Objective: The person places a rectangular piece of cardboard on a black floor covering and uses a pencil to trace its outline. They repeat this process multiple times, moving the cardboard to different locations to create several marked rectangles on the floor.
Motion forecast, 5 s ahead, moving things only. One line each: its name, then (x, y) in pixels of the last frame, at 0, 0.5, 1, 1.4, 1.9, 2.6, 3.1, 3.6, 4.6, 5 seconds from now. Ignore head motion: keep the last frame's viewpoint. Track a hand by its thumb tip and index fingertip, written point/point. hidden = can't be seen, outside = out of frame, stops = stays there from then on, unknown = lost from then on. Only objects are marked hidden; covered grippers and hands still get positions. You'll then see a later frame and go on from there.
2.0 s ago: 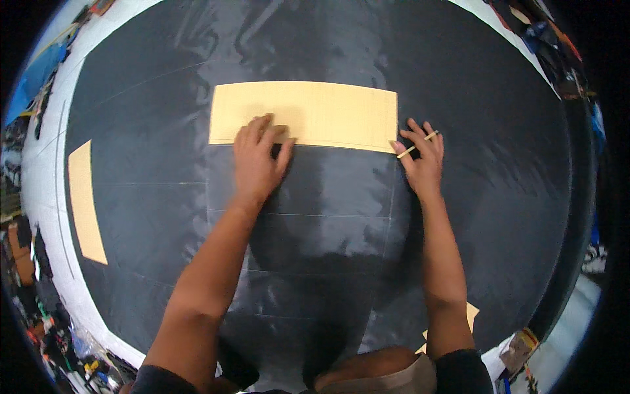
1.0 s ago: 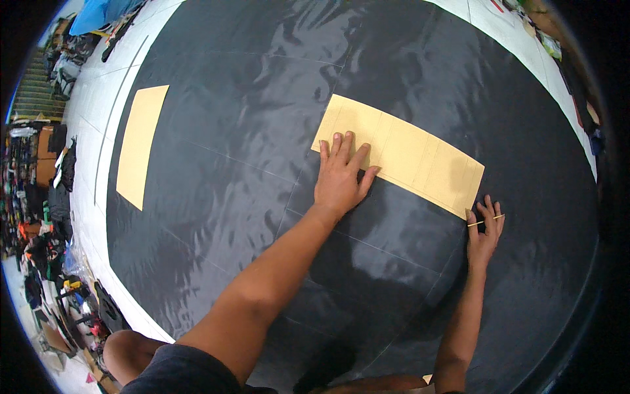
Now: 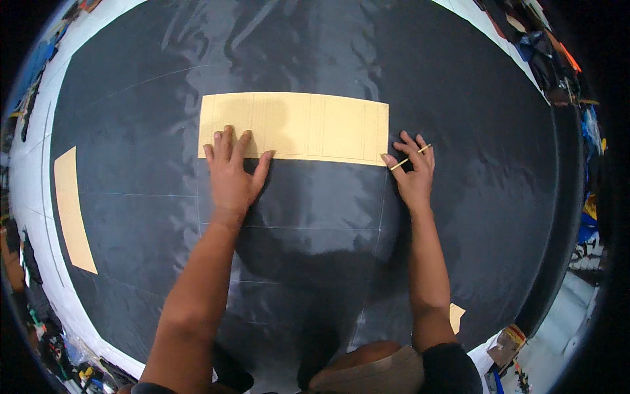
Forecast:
lined rectangular cardboard template: (294, 126) (286, 129) (292, 126) (286, 126) (296, 129) (296, 126) (296, 119) (249, 132) (284, 86) (295, 78)
yellow pencil: (411, 158) (301, 92) (224, 91) (305, 87) (410, 107) (414, 134) (416, 154) (411, 150) (407, 122) (407, 102)
left hand: (268, 154)/(248, 133) (278, 156)/(254, 134) (277, 159)/(255, 137) (277, 157)/(254, 134) (269, 156)/(249, 135) (265, 155)/(246, 133) (260, 147)/(239, 128) (254, 123)/(247, 100) (290, 118)/(283, 92) (298, 111)/(294, 83)
right hand: (385, 158)/(397, 147) (294, 87)/(290, 89) (214, 91)/(216, 90) (296, 90)/(297, 88) (400, 105)/(398, 105) (389, 153)/(389, 146) (414, 149)/(414, 142) (408, 146)/(409, 138) (390, 124)/(405, 112) (382, 107)/(401, 92)

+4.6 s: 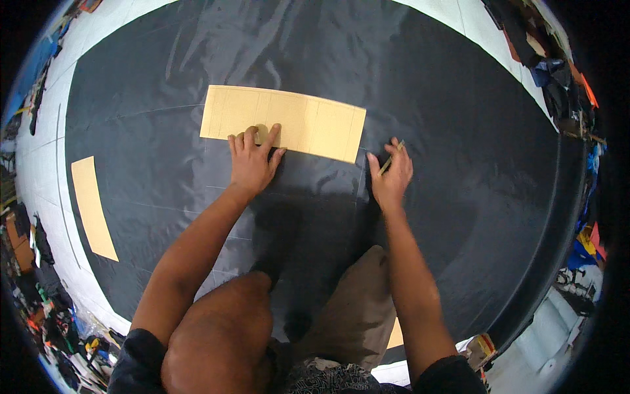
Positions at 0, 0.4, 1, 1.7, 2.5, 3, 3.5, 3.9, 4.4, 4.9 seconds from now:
lined rectangular cardboard template: (283, 121) (294, 113) (294, 113) (294, 111) (294, 112) (292, 114) (293, 115) (291, 115) (303, 115) (302, 114)
yellow pencil: (392, 158) (395, 138) (397, 141) (398, 141) (399, 142) (393, 141) (395, 141) (329, 111) (235, 82) hidden
left hand: (288, 151)/(282, 127) (295, 145)/(292, 119) (294, 147)/(292, 120) (275, 135)/(258, 114) (276, 137)/(255, 117) (267, 137)/(248, 117) (267, 138)/(246, 116) (274, 140)/(244, 100) (281, 140)/(250, 106) (282, 140)/(246, 101)
right hand: (376, 158)/(391, 147) (371, 141)/(391, 127) (370, 146)/(390, 131) (375, 146)/(393, 132) (374, 147)/(393, 133) (367, 146)/(388, 132) (367, 147)/(388, 131) (383, 116)/(391, 106) (227, 81)/(227, 80) (231, 84)/(230, 83)

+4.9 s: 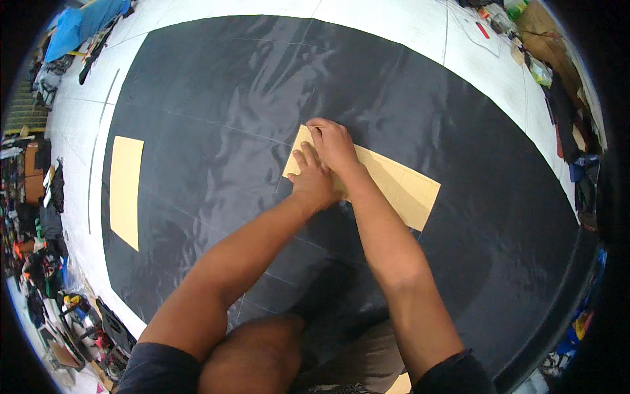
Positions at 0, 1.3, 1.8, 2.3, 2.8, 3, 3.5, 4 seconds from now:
lined rectangular cardboard template: (370, 177) (359, 176) (359, 175) (366, 125) (382, 126) (381, 130) stops
yellow pencil: hidden hidden (439, 235) (378, 206) (440, 171) (448, 173) stops
left hand: (345, 196)/(321, 147) (331, 195)/(332, 145) (331, 191)/(328, 142) (380, 165)/(357, 163) (357, 137)/(351, 117) (360, 146)/(351, 126) (355, 145)/(347, 125) unknown
right hand: (313, 127)/(311, 125) (433, 201)/(434, 195) (436, 238)/(436, 230) (374, 208)/(378, 198) (431, 172)/(434, 163) (436, 173)/(442, 164) stops

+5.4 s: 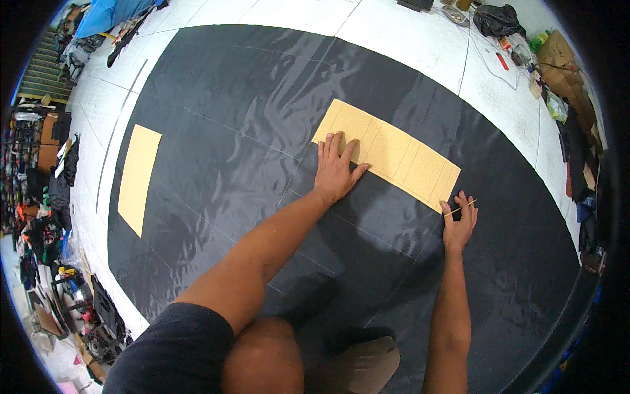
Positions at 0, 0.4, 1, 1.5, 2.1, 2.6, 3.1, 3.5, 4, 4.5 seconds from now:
yellow pencil: (460, 208) (459, 207) (460, 207) (460, 208) (469, 202) (362, 103) (348, 99) (432, 146) (470, 174) (467, 175)
left hand: (369, 166)/(356, 140) (368, 165)/(355, 139) (368, 165)/(354, 140) (367, 166)/(349, 138) (374, 176)/(359, 129) (377, 181)/(361, 134) (380, 180)/(360, 133) (372, 181)/(358, 131) (368, 178)/(364, 126) (365, 178)/(363, 126)
right hand: (444, 205)/(457, 199) (444, 204)/(456, 199) (443, 204)/(456, 199) (440, 204)/(453, 199) (454, 198)/(461, 190) (355, 101)/(353, 100) (342, 98)/(341, 98) (423, 145)/(422, 142) (463, 168)/(459, 168) (461, 173)/(462, 171)

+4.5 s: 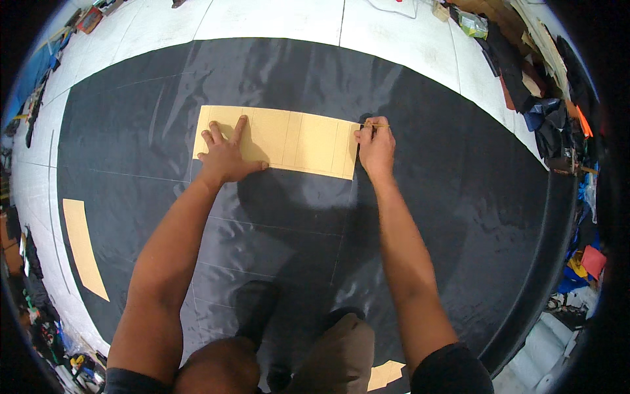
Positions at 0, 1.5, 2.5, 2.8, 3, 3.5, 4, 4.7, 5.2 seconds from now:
lined rectangular cardboard template: (277, 139) (128, 296) stops
yellow pencil: (375, 125) (382, 296) (294, 294) (239, 357) (253, 367) (269, 368) (249, 362) (254, 316) (285, 275)
left hand: (263, 169)/(243, 118) (170, 301)/(152, 295) outside/(196, 392) (226, 390)/(217, 385) outside (251, 392)/(248, 382) (247, 388)/(247, 380) (243, 385)/(246, 378) (243, 383)/(246, 377)
right hand: (366, 125)/(368, 123) (371, 303)/(386, 293) (286, 298)/(286, 287) (245, 360)/(239, 360) (255, 368)/(250, 368) (270, 369)/(265, 368) (259, 370)/(257, 367) (247, 321)/(250, 313) (275, 277)/(285, 269)

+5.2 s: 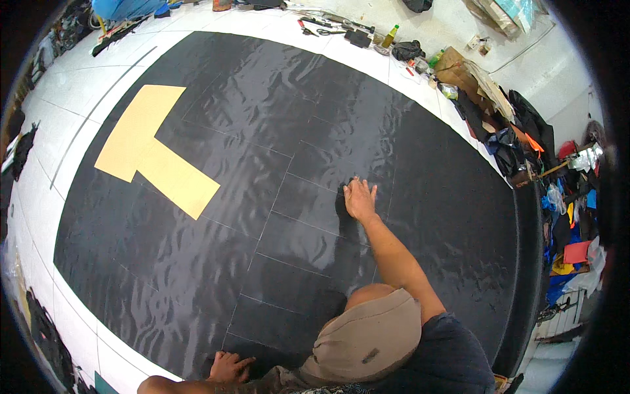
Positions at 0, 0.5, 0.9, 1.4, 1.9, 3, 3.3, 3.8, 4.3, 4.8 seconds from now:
yellow pencil: (352, 189) (365, 166) (382, 149) hidden hidden (434, 376) (419, 359) (407, 339) (400, 365) (406, 371)
long rectangular cardboard piece: hidden hidden hidden hidden hidden hidden (402, 353) (402, 353) (390, 368) (364, 369)
small cardboard squares: hidden hidden hidden hidden hidden (417, 342) (417, 342) (415, 325) (423, 353) (445, 349)
medium cardboard piece: hidden hidden hidden hidden hidden outside (422, 353) (424, 340) (399, 362) (410, 358)
medium cardboard piece: hidden hidden hidden hidden hidden hidden hidden hidden (381, 375) (387, 361)
left hand: (247, 372)/(255, 360) (245, 370)/(253, 358) (247, 369)/(254, 358) (148, 377)/(140, 377) (154, 388)/(146, 393) (139, 370)/(132, 376) (125, 367)/(117, 373) (204, 368)/(203, 355) (355, 386)/(364, 373) (331, 390)/(333, 377)
right hand: (345, 188)/(351, 187) (360, 163)/(364, 163) (371, 145)/(376, 146) (310, 151)/(313, 145) (171, 201)/(182, 192) (413, 382)/(422, 368) (411, 362)/(415, 357) (398, 343)/(407, 331) (392, 368)/(401, 358) (403, 369)/(413, 360)

